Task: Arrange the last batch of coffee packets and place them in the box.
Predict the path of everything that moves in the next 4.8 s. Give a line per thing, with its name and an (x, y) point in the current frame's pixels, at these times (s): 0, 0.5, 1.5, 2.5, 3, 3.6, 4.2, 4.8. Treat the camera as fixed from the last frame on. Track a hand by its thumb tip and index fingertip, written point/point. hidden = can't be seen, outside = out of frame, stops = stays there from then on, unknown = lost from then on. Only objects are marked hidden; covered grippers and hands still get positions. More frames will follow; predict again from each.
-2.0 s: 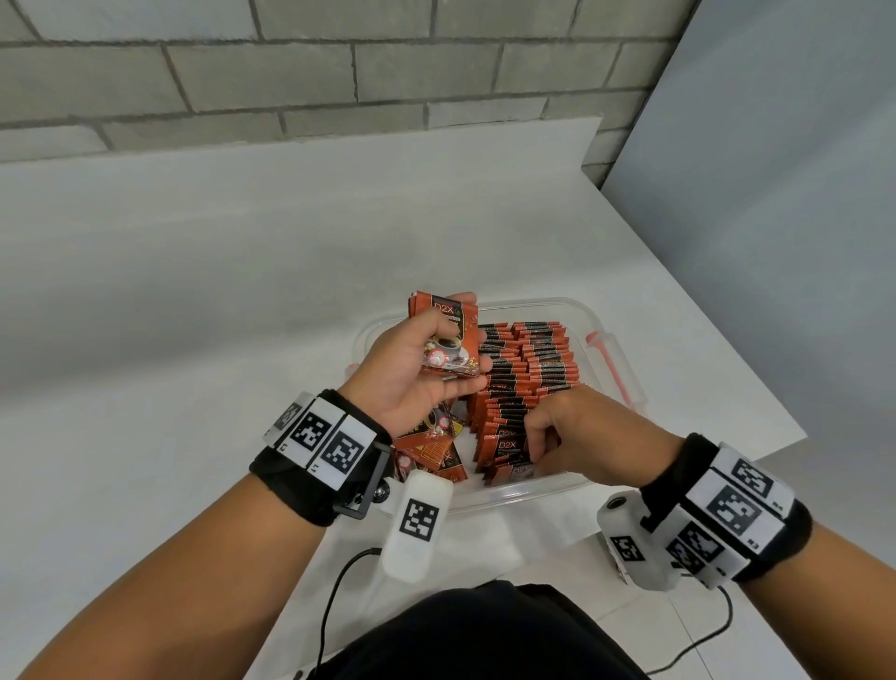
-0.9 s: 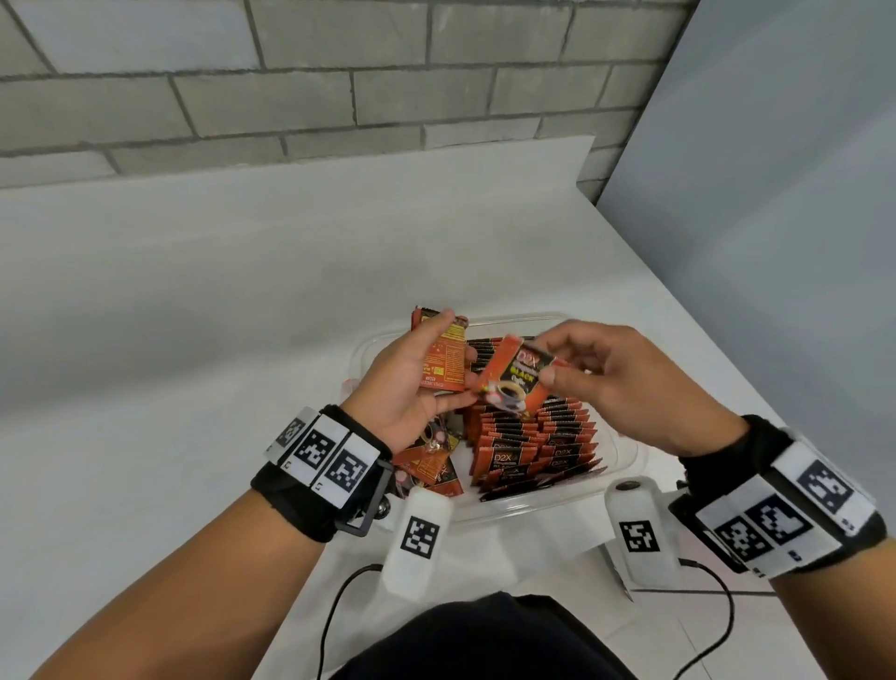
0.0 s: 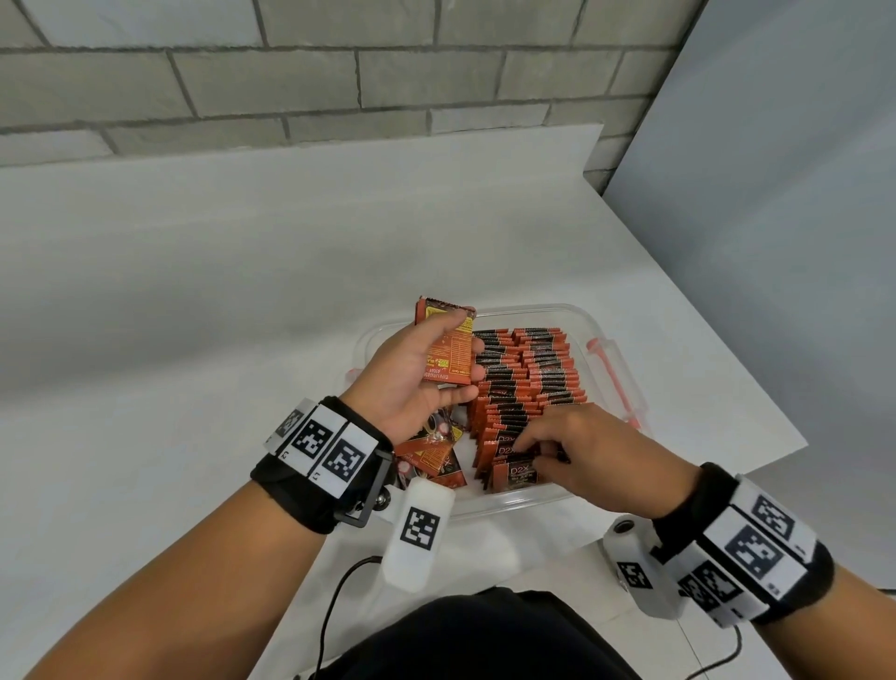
small stack of orange coffee packets: (448, 342) (451, 341) (468, 354) (453, 337) (454, 339) (455, 340) (484, 340) (516, 353)
orange and black coffee packet: hidden hidden (518, 325) (532, 446) (521, 475) (515, 480) hidden hidden
left hand: (467, 313)/(478, 319) (470, 313)/(480, 317) (478, 296)/(508, 329) (476, 311)/(495, 307) (476, 315)/(495, 310) (476, 317)/(497, 312) (490, 328)/(504, 319) (507, 335)/(505, 310)
right hand: (529, 457)/(510, 455) (536, 468)/(529, 466) (526, 336)/(548, 333) (549, 429)/(532, 424) (538, 463)/(520, 464) (532, 463)/(523, 470) (533, 360)/(534, 342) (527, 392)/(532, 372)

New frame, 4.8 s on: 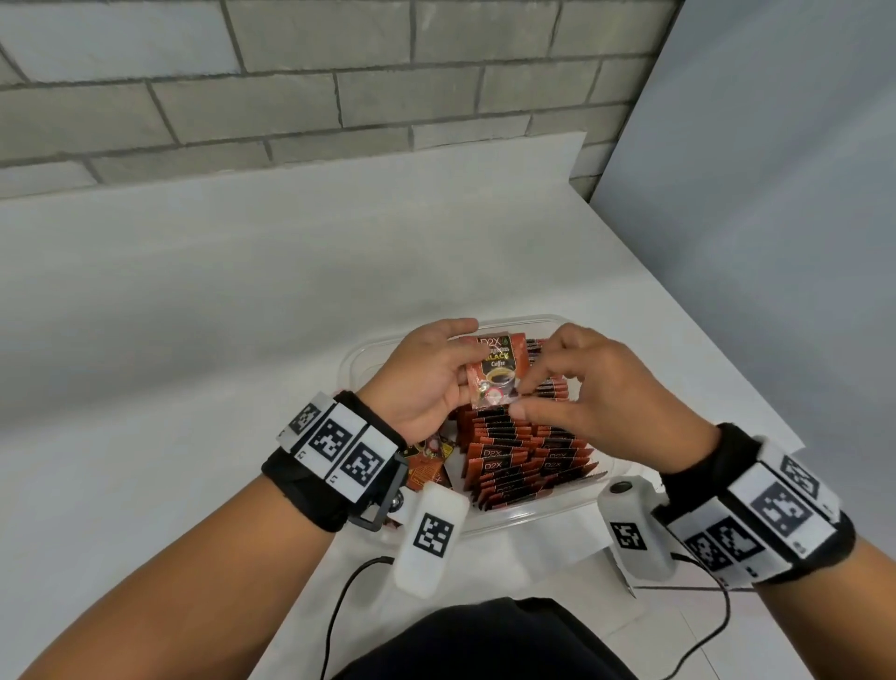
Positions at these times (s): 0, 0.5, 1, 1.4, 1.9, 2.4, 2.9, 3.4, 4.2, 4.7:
small stack of orange coffee packets: (498, 369) (531, 386) (586, 463) (579, 477) hidden hidden hidden hidden hidden hidden
bunch of orange coffee packets: (428, 464) (428, 464) (428, 464) (428, 464) (428, 464) (428, 464) (428, 464) (428, 464) (428, 464) (336, 501)
left hand: (490, 351)/(488, 325) (530, 364)/(534, 345) (478, 368)/(480, 375) (494, 379)/(500, 398) (490, 382)/(497, 397) (484, 383)/(492, 398) (486, 391)/(498, 415) (486, 388)/(500, 416) (331, 363)/(333, 349) (353, 401)/(353, 368)
right hand: (510, 408)/(515, 388) (540, 364)/(533, 346) (597, 448)/(595, 448) (587, 453)/(577, 463) (587, 443)/(585, 447) (573, 437)/(568, 428) (558, 402)/(566, 370) (545, 397)/(560, 379) (377, 405)/(394, 391) (351, 497)/(363, 472)

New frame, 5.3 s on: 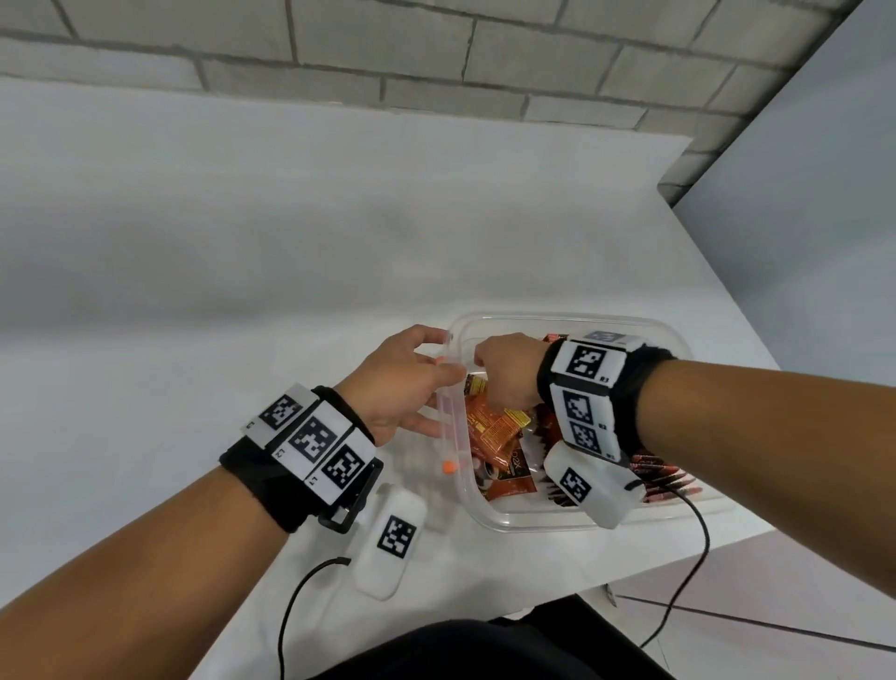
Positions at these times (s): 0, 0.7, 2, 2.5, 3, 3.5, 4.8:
bunch of orange coffee packets: (497, 437) (513, 478) (606, 325) (651, 358) (652, 352) (633, 344) (630, 338)
left hand: (466, 369)/(458, 339) (464, 368)/(457, 340) (589, 285)/(574, 286) (658, 353)/(668, 340) (652, 355)/(658, 328) (632, 340)/(640, 322) (633, 340)/(633, 307)
right hand: (486, 394)/(481, 376) (478, 468)/(469, 435) (590, 335)/(572, 301) (653, 365)/(640, 297) (671, 357)/(667, 319) (656, 336)/(627, 319) (672, 328)/(652, 326)

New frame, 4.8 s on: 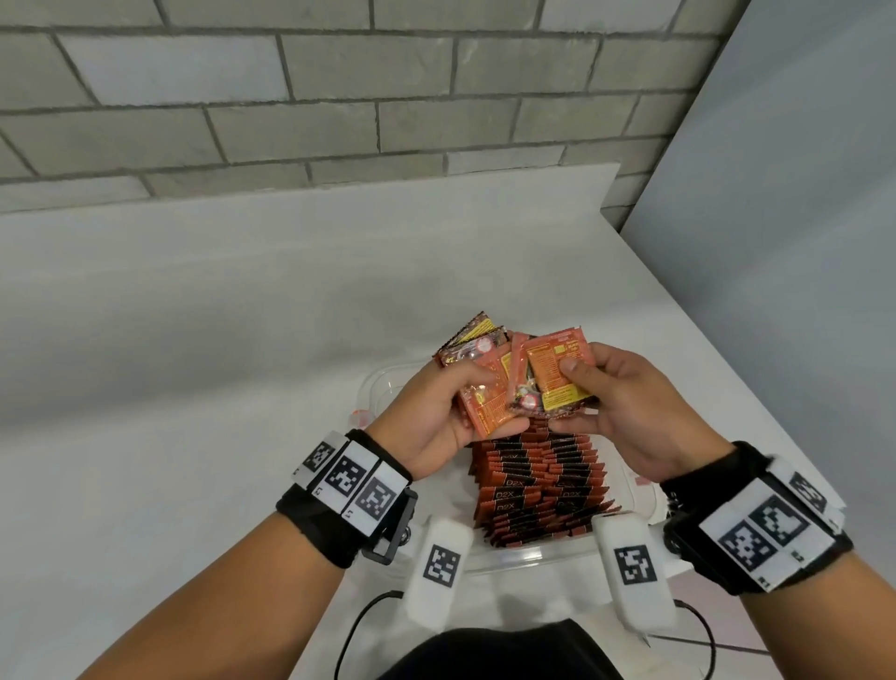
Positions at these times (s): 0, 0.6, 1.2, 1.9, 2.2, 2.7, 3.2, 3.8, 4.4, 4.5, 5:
bunch of orange coffee packets: (512, 376) (510, 392) (514, 382) (529, 368) (539, 355) (505, 358) (514, 378) (489, 373) (472, 361) (474, 368) (474, 387)
orange and black coffee packet: hidden hidden hidden hidden hidden hidden hidden (542, 356) (524, 355) (535, 363) (602, 430)
left hand: (508, 378)/(517, 344) (498, 351)/(518, 363) (503, 372)/(517, 361) (478, 335)/(516, 352) (510, 340)/(536, 339) (523, 344)/(544, 335) (541, 364)/(552, 365) (512, 338)/(539, 352) (518, 369)/(528, 340) (519, 376)/(528, 349) (507, 377)/(515, 361)
right hand: (559, 359)/(542, 359) (542, 383)/(527, 370) (556, 372)/(544, 364) (575, 354)/(568, 343) (558, 346)/(553, 335) (509, 347)/(517, 306) (486, 436)/(490, 284) (549, 349)/(549, 315) (541, 373)/(534, 332) (548, 358)/(526, 312) (624, 408)/(605, 413)

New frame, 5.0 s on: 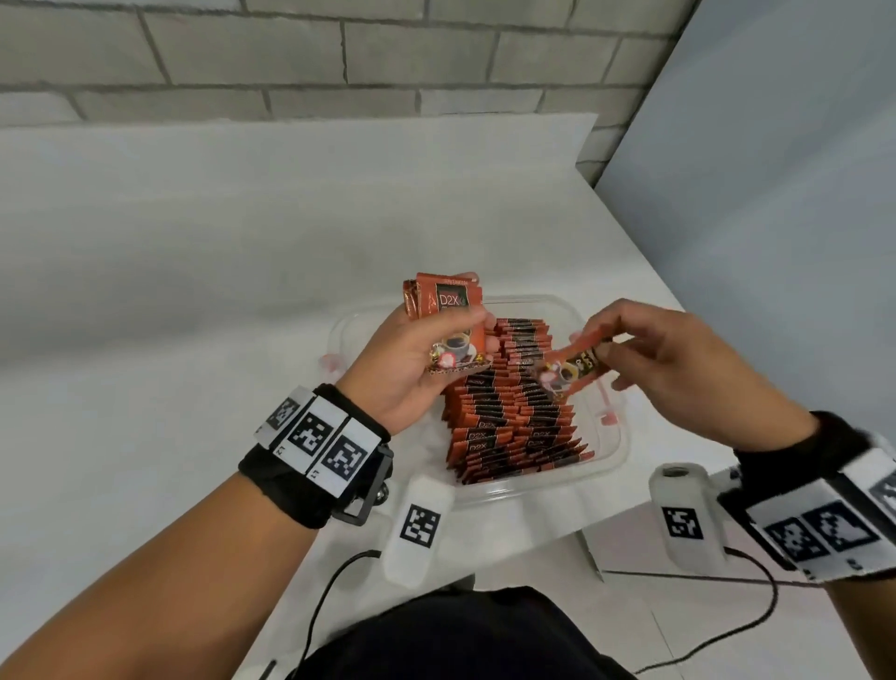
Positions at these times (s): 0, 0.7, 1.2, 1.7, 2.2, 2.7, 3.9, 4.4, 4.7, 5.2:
bunch of orange coffee packets: (449, 322) (454, 334) (457, 332) (459, 333) (456, 326) (468, 341) (468, 333) (433, 312) (437, 315) (441, 315)
orange and black coffee packet: (574, 366) (565, 450) (564, 458) hidden hidden hidden hidden hidden hidden hidden
orange and black coffee packet: hidden hidden hidden hidden hidden hidden (515, 322) (519, 376) (508, 454) (497, 467)
left hand: (483, 310)/(491, 297) (491, 328)/(499, 321) (493, 325)/(499, 319) (491, 319)/(501, 315) (488, 312)/(494, 313) (488, 334)/(501, 326) (504, 364)/(517, 328) (456, 332)/(466, 313) (462, 326)/(469, 314) (466, 322)/(474, 315)
right hand: (596, 345)/(578, 349) (586, 431)/(570, 441) (572, 444)/(554, 453) (567, 453)/(564, 449) (572, 451)/(576, 442) (549, 431)/(553, 411) (534, 307)/(530, 309) (540, 356)/(537, 360) (519, 436)/(514, 441) (511, 448)/(507, 463)

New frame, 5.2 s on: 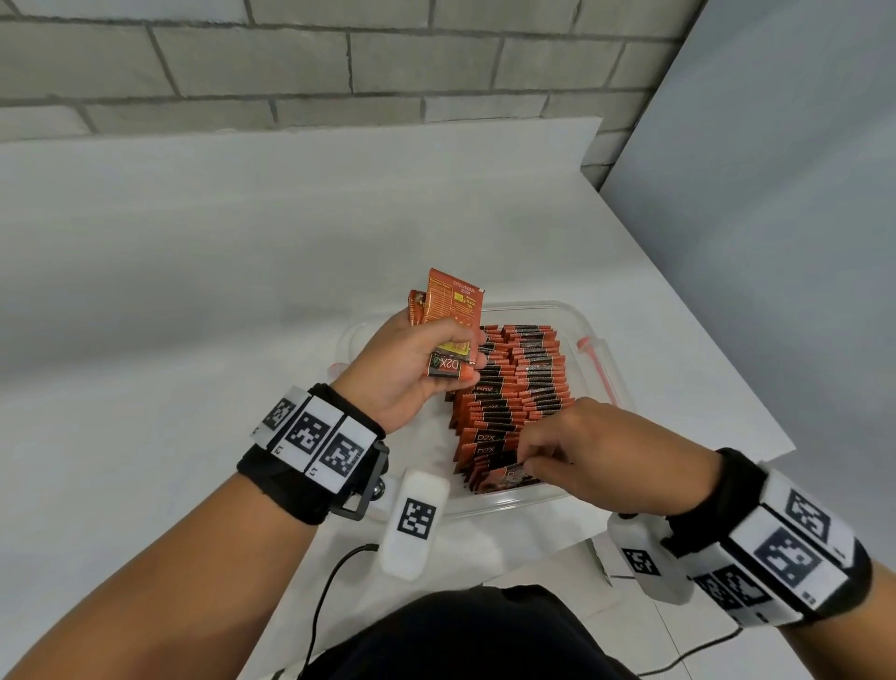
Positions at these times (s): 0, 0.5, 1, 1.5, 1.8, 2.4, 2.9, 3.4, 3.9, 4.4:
bunch of orange coffee packets: (449, 324) (451, 325) (452, 327) (462, 350) (445, 327) (457, 329) (453, 338) (458, 343) stops
orange and black coffee packet: hidden hidden hidden (504, 347) (481, 353) (513, 352) (593, 442) (575, 461) (571, 472) hidden
left hand: (475, 331)/(483, 324) (476, 328)/(484, 325) (463, 316)/(480, 318) (511, 339)/(521, 334) (481, 325)/(494, 311) (495, 357)/(506, 312) (478, 317)/(487, 310) (484, 322)/(494, 320) stops
right hand: (522, 457)/(517, 472) (516, 457)/(504, 466) (512, 465)/(506, 471) (520, 332)/(528, 313) (499, 391)/(503, 373) (530, 343)/(525, 297) (598, 421)/(582, 428) (582, 447)/(575, 456) (581, 461)/(569, 465) (585, 497)/(566, 476)

